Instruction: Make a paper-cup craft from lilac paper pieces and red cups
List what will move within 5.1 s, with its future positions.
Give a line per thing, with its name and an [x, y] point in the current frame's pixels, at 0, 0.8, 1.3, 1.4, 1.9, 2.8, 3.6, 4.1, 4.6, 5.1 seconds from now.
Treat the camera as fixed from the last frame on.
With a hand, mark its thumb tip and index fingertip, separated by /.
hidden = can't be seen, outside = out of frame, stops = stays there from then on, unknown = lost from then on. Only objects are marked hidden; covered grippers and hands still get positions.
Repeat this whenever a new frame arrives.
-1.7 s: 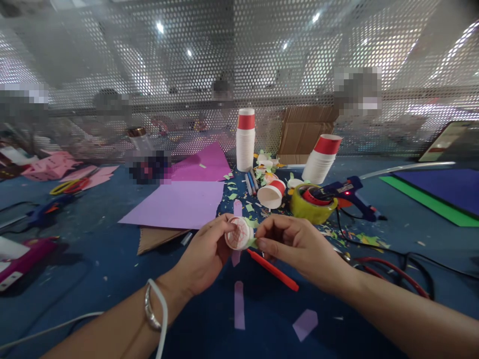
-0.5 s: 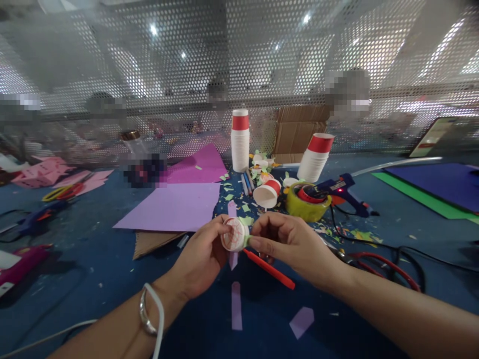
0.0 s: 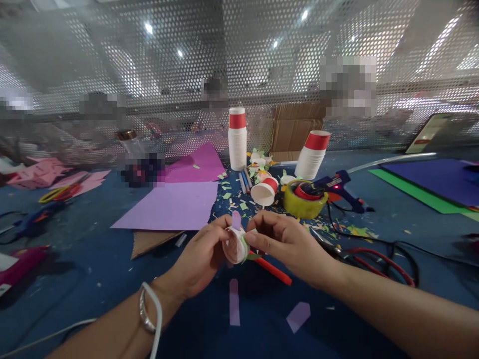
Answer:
white cup-base craft with lilac strap: [236, 245] [239, 252] [236, 249] [236, 249] [210, 211] [245, 248] [244, 227] [245, 231] stops
blue hot glue gun: [335, 185] [335, 185] [335, 185] [335, 185] [335, 185] [335, 185] [335, 185] [334, 184] [335, 177] [321, 196]
left hand: [233, 238]/[235, 237] [242, 240]/[240, 249] [234, 230]/[236, 231] [233, 231]/[237, 232] [219, 214]/[213, 211] [252, 253]/[240, 205] [241, 231]/[239, 226] [242, 233]/[242, 229] stops
right hand: [241, 237]/[249, 238] [242, 239]/[252, 243] [239, 255]/[250, 253] [239, 256]/[250, 253] [248, 223]/[253, 228] [253, 248]/[254, 240] [344, 179]/[346, 180] [327, 194]/[344, 202] [330, 194]/[335, 194] [323, 215]/[335, 218]

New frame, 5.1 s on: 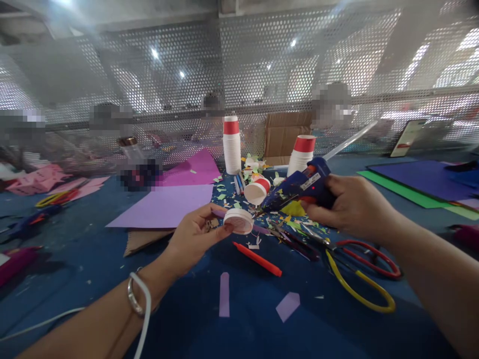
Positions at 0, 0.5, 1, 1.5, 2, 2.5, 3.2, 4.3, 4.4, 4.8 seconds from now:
white cup-base craft with lilac strap: [238, 221] [239, 221] [239, 222] [238, 222] [237, 220] [240, 221] hidden [239, 224] [239, 224] [242, 231]
blue hot glue gun: [303, 185] [302, 186] [301, 187] [301, 187] [302, 186] [304, 183] [300, 189] [299, 191] [301, 191] [313, 171]
right hand: [306, 204]/[318, 207] [305, 204]/[320, 207] [305, 204]/[325, 208] [306, 206]/[323, 208] [306, 204]/[318, 208] [305, 201]/[319, 206] [304, 208]/[318, 211] [306, 207]/[323, 210] [306, 206]/[325, 209] [310, 189]/[330, 192]

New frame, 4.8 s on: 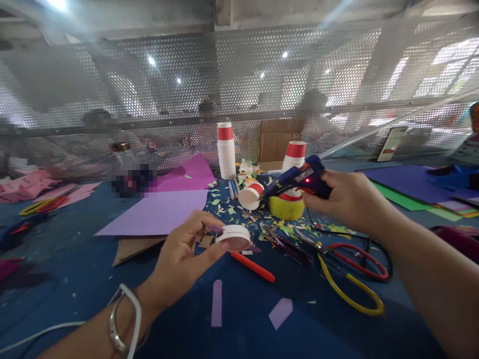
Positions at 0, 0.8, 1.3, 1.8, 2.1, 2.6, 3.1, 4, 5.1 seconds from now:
white cup-base craft with lilac strap: [234, 237] [239, 252] [211, 220] [189, 204] [189, 205] [189, 205] [197, 213] [200, 218] [203, 220]
blue hot glue gun: [302, 177] [303, 183] [302, 187] stops
small light green paper tab: hidden hidden hidden hidden hidden hidden hidden [209, 207] [212, 219]
left hand: [225, 241]/[222, 234] [238, 247]/[232, 249] [208, 212]/[207, 217] [185, 195]/[185, 199] [186, 196]/[186, 200] [186, 193]/[188, 195] [194, 202]/[198, 205] [199, 208]/[198, 209] [198, 212]/[198, 216]
right hand: [301, 194]/[319, 197] [308, 189]/[314, 188] [307, 176]/[311, 177] [213, 205]/[213, 197] [211, 207]/[211, 199] [213, 209]/[212, 202] [227, 197]/[225, 197] [222, 217]/[202, 213] [216, 213]/[216, 203]

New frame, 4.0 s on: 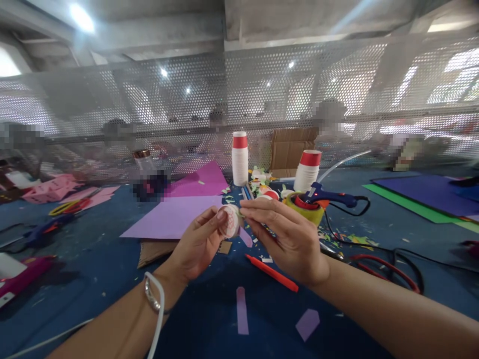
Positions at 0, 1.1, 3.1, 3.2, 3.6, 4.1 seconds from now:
white cup-base craft with lilac strap: [228, 221] [233, 224] [212, 217] [211, 215] [210, 215] [218, 224]
small light green paper tab: [240, 211] [243, 223] [230, 212] [228, 210] [226, 210] [236, 221]
left hand: [228, 212]/[226, 213] [228, 216]/[227, 219] [210, 209]/[210, 209] [206, 208]/[206, 209] [204, 207]/[204, 208] [214, 218]/[216, 214]
right hand: [252, 221]/[236, 216] [246, 217]/[245, 207] [240, 217]/[238, 209] [237, 214]/[236, 206] [227, 213]/[226, 205] [235, 195]/[234, 196]

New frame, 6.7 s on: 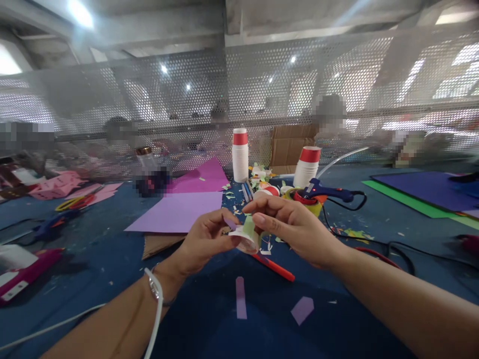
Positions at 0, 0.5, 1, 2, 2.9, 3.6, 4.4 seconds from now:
white cup-base craft with lilac strap: [245, 239] [251, 238] [254, 233] [252, 227] [245, 221] [248, 223] [247, 215]
small light green paper tab: [249, 225] [251, 219] [250, 215] [246, 210] [238, 206] hidden hidden
left hand: [243, 238]/[238, 229] [252, 239]/[243, 231] [254, 235]/[243, 232] [251, 228]/[245, 223] [248, 222]/[239, 220] [245, 220]/[242, 225] [244, 216]/[240, 222]
right hand: [251, 218]/[244, 214] [260, 229]/[255, 218] [263, 217]/[256, 217] [273, 202]/[262, 213] [261, 220]/[257, 213] [267, 213]/[264, 209] [254, 232]/[252, 230]

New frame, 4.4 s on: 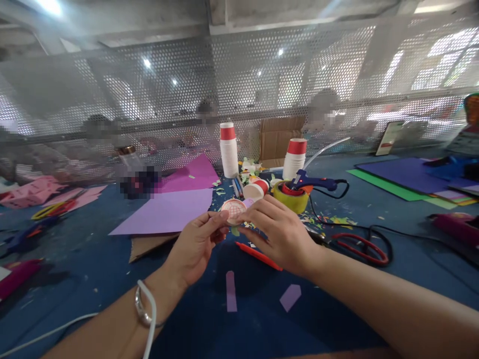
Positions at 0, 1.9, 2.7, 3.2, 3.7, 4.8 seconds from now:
left hand: [230, 212]/[227, 218] [230, 155]/[227, 156] [253, 214]/[249, 210] [249, 219]/[247, 214] [248, 217]/[246, 214] [202, 227]/[209, 200]
right hand: [240, 227]/[239, 226] [242, 237]/[233, 240] [245, 209]/[250, 217] [246, 212]/[253, 226] [244, 211]/[253, 228] [249, 207]/[255, 216]

